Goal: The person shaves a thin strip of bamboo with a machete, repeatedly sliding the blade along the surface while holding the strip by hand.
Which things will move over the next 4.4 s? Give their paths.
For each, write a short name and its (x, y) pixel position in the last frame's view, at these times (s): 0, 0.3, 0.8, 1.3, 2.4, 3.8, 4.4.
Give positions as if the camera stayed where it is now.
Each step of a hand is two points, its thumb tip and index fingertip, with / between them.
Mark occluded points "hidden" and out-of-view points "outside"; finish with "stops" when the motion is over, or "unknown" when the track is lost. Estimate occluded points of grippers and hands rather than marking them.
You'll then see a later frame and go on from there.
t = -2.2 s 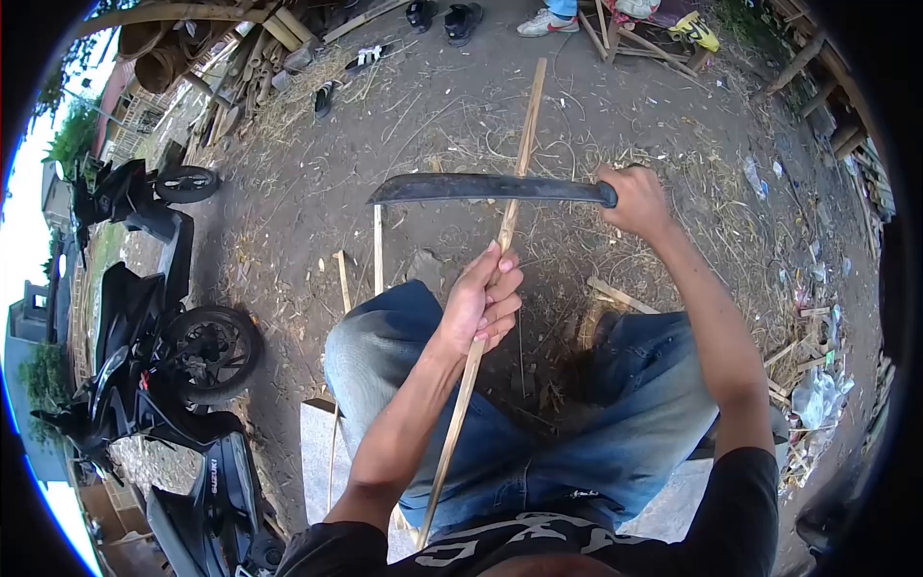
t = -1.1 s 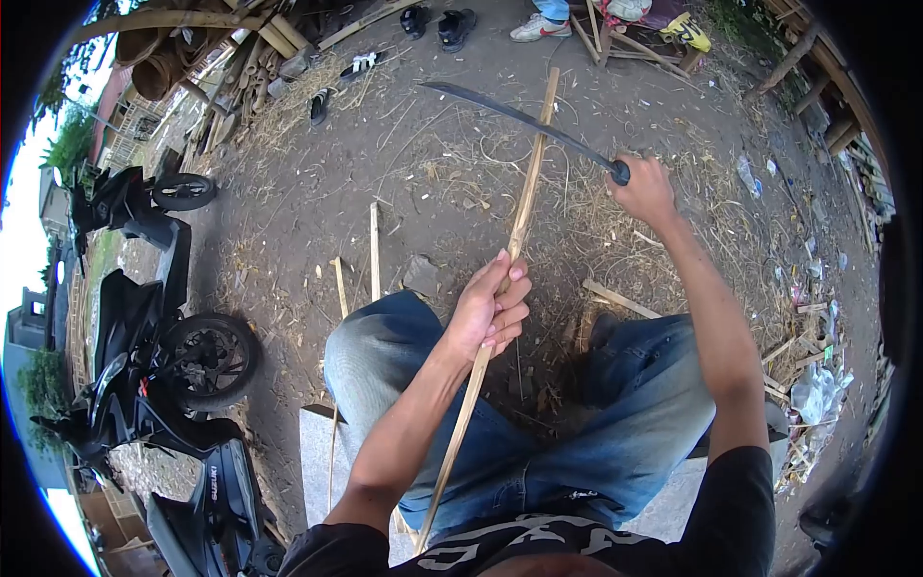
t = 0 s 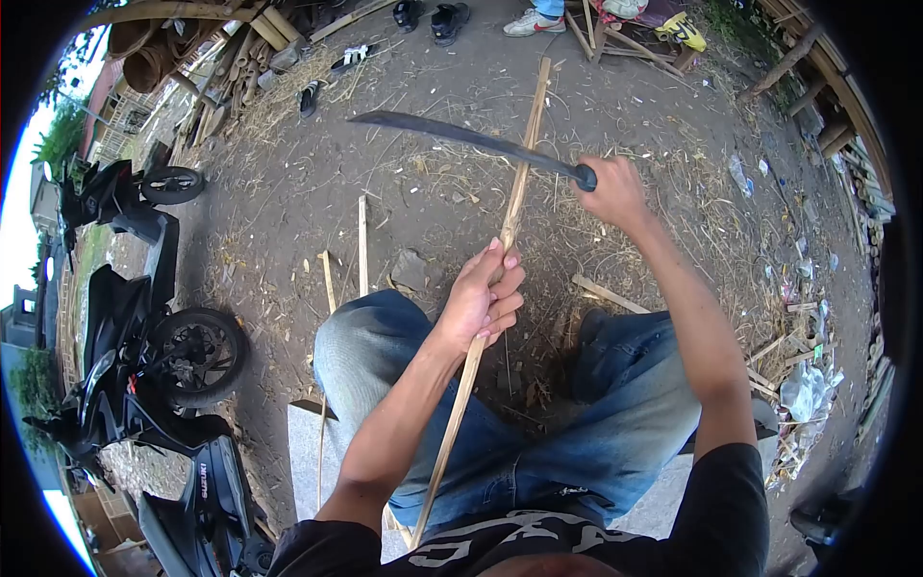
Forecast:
machete with dark blade and handle: (490, 143) (489, 178) (559, 92) (533, 125) (480, 143) (456, 172) (446, 199)
long thin bamboo strip: (487, 303) (479, 314) (487, 310) (477, 311) (480, 286) (488, 296) (489, 297)
left hand: (498, 238)/(510, 266) (495, 240)/(506, 269) (498, 249)/(507, 279) (488, 247)/(497, 276) (485, 223)/(513, 242) (499, 230)/(514, 252) (500, 232)/(514, 255)
right hand: (581, 182)/(584, 177) (586, 190)/(585, 184) (619, 155)/(623, 155) (612, 169)/(614, 167) (579, 189)/(585, 186) (561, 204)/(567, 198) (558, 207)/(562, 203)

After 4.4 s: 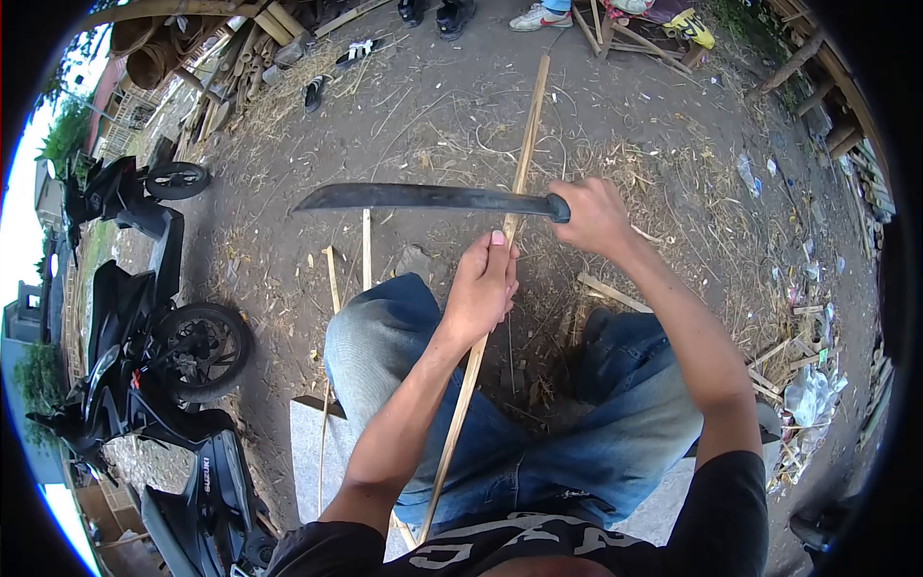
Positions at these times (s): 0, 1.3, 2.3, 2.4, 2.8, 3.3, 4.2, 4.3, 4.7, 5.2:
machete with dark blade and handle: (447, 198) (601, 85) (444, 193) (449, 182) (483, 159) (474, 151) (576, 86) (565, 82) (438, 184) (459, 185)
long thin bamboo strip: (490, 299) (497, 276) (473, 285) (473, 284) (480, 283) (517, 277) (523, 301) (502, 290) (470, 285) (478, 303)
left hand: (502, 232)/(516, 256) (497, 220)/(521, 239) (477, 239)/(493, 218) (479, 241)/(494, 218) (483, 240)/(501, 225) (524, 258)/(531, 243) (527, 307)/(531, 335) (516, 283)/(526, 311) (475, 238)/(494, 249) (488, 249)/(502, 257)
right hand: (562, 207)/(567, 202) (628, 160)/(633, 167) (549, 218)/(559, 215) (549, 213)/(559, 211) (568, 210)/(578, 211) (534, 245)/(545, 241) (568, 184)/(580, 187) (564, 184)/(579, 192) (531, 220)/(552, 224) (560, 198)/(566, 195)

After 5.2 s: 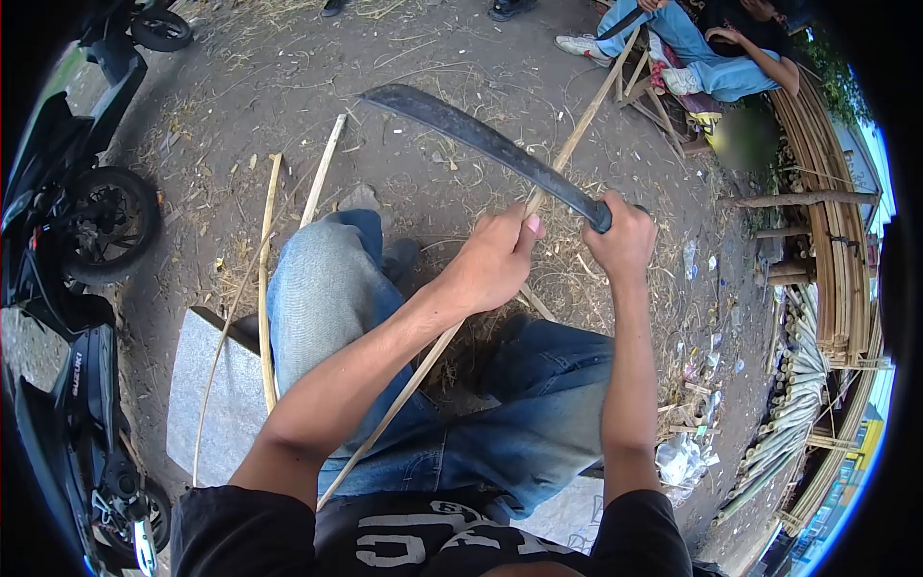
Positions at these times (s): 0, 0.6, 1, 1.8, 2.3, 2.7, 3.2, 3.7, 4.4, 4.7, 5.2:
machete with dark blade and handle: (505, 149) (470, 171) (578, 118) (491, 186) (548, 135) (502, 167) (525, 164) (675, 206) (550, 122) (516, 168) (536, 159)
long thin bamboo strip: (493, 267) (494, 262) (491, 266) (506, 266) (508, 273) (505, 264) (511, 272) (507, 258) (499, 243) (500, 253) (503, 271)
left hand: (534, 220)/(533, 233) (527, 222)/(524, 221) (525, 230)/(512, 237) (545, 223)/(543, 228) (553, 221)/(552, 227) (537, 216)/(541, 231) (544, 229)/(542, 249) (533, 225)/(536, 249) (520, 208)/(531, 232) (525, 223)/(526, 251) (534, 236)/(533, 262)
right hand: (592, 207)/(598, 207) (569, 225)/(578, 222) (627, 194)/(630, 190) (589, 210)/(593, 203) (611, 193)/(622, 186) (601, 204)/(605, 195) (608, 199)/(611, 197) (650, 221)/(644, 218) (607, 200)/(612, 199) (606, 206)/(612, 202) (614, 199)/(620, 194)

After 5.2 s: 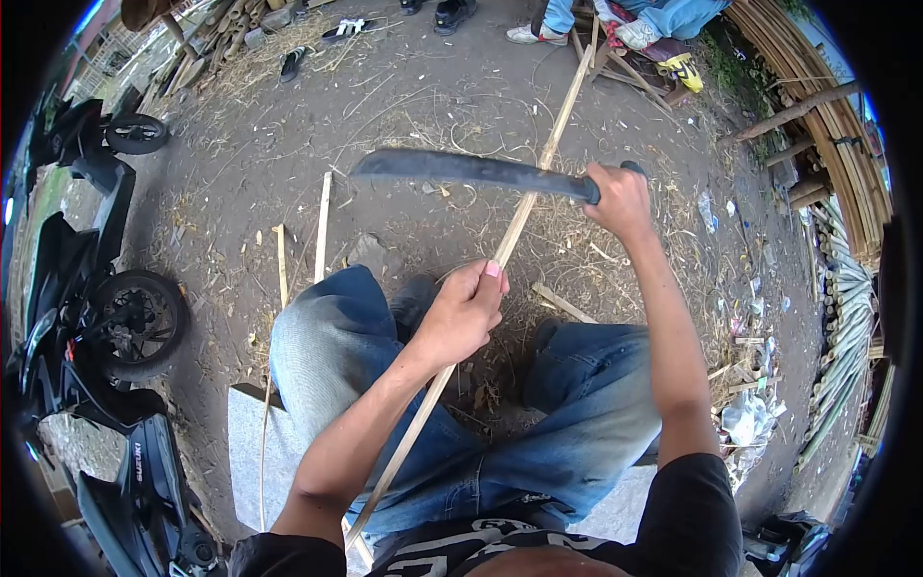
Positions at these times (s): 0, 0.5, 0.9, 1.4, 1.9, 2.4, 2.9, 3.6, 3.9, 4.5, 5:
machete with dark blade and handle: (498, 173) (612, 110) (590, 132) (492, 171) (497, 176) (582, 116) (634, 166) (618, 178) (651, 186) (637, 146) (654, 148)
long thin bamboo strip: (477, 303) (476, 309) (492, 298) (497, 302) (499, 300) (505, 282) (352, 238) (460, 282) (492, 282) (503, 271) (523, 276)
left hand: (499, 260)/(506, 286) (502, 266)/(507, 296) (507, 250)/(518, 278) (504, 245)/(524, 289) (521, 257)/(529, 277) (518, 259)/(531, 278) (347, 135)/(416, 126) (490, 175)/(515, 181) (523, 217)/(544, 227) (523, 210)/(547, 242) (560, 213)/(578, 224)
right hand: (589, 187)/(593, 180) (640, 170)/(646, 166) (619, 180)/(624, 180) (589, 206)/(590, 198) (598, 200)/(598, 195) (625, 180)/(626, 174) (615, 190)/(615, 194) (592, 195)/(604, 198) (622, 210)/(639, 217) (608, 186)/(613, 200) (619, 179)/(619, 193)

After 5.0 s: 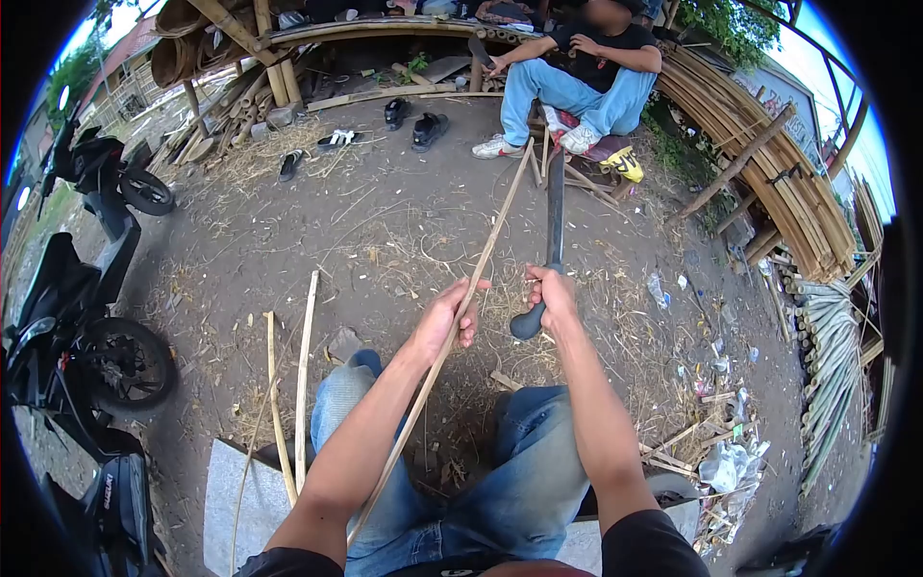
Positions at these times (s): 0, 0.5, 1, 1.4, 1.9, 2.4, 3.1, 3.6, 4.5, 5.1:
machete with dark blade and handle: (555, 238) (551, 242) (529, 227) (543, 229) (549, 228) (481, 219) (436, 241) (413, 281) (575, 237) (404, 256)
long thin bamboo strip: (451, 332) (428, 341) (422, 343) (452, 316) (439, 338) (447, 333) (424, 343) (429, 344) (421, 342) (430, 327)
left hand: (473, 288)/(488, 295) (442, 287)/(456, 290) (426, 276)/(444, 289) (483, 237)/(504, 261) (465, 283)/(474, 290) (471, 275)/(485, 293) (443, 264)/(455, 285) (446, 284)/(456, 299) (443, 284)/(451, 299) (444, 268)/(454, 285)
right hand: (530, 266)/(531, 276) (528, 273)/(529, 280) (512, 268)/(516, 279) (521, 264)/(525, 277) (536, 275)/(544, 291) (514, 272)/(527, 280) (504, 278)/(512, 278) (487, 280)/(498, 283) (578, 268)/(581, 270) (485, 274)/(488, 268)

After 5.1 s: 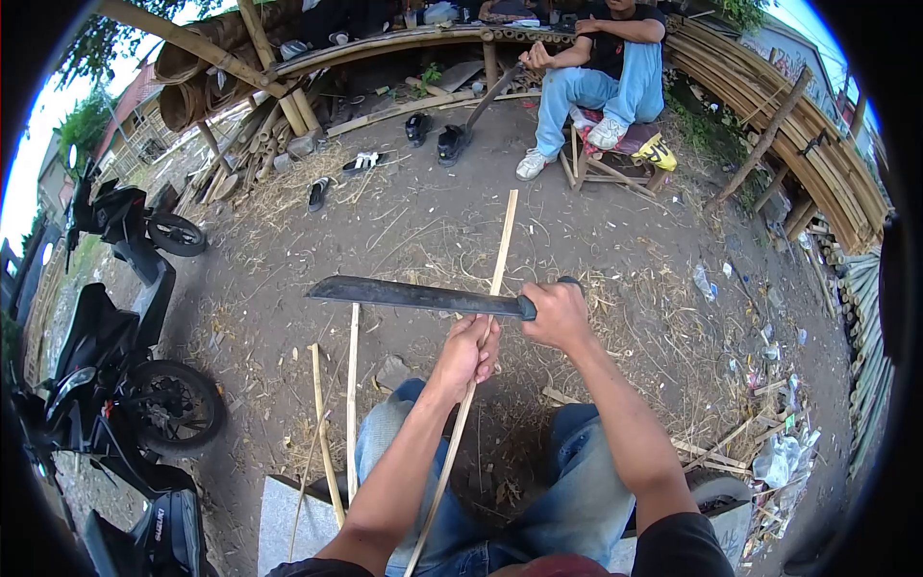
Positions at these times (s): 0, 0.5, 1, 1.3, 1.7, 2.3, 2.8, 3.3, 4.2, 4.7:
machete with dark blade and handle: (440, 299) (451, 323) (585, 215) (463, 262) (436, 329) (597, 238) (445, 285) (430, 317) (632, 223) (621, 191)
long thin bamboo strip: (473, 375) (478, 383) (459, 385) (462, 384) (462, 397) (455, 389) (464, 388) (461, 387) (474, 388) (479, 388)
left hand: (482, 311)/(495, 329) (491, 322)/(498, 337) (472, 316)/(487, 331) (479, 308)/(494, 325) (481, 322)/(486, 350) (465, 310)/(486, 328) (477, 313)/(495, 321) (479, 324)/(481, 330) (492, 318)/(507, 323) (494, 319)/(508, 327)
right hand: (528, 309)/(530, 302) (533, 313)/(540, 303) (597, 278)/(599, 279) (548, 301)/(551, 298) (528, 323)/(529, 314) (591, 284)/(589, 292) (528, 316)/(532, 316) (524, 330)/(526, 326) (596, 245)/(603, 255) (577, 256)/(580, 273)

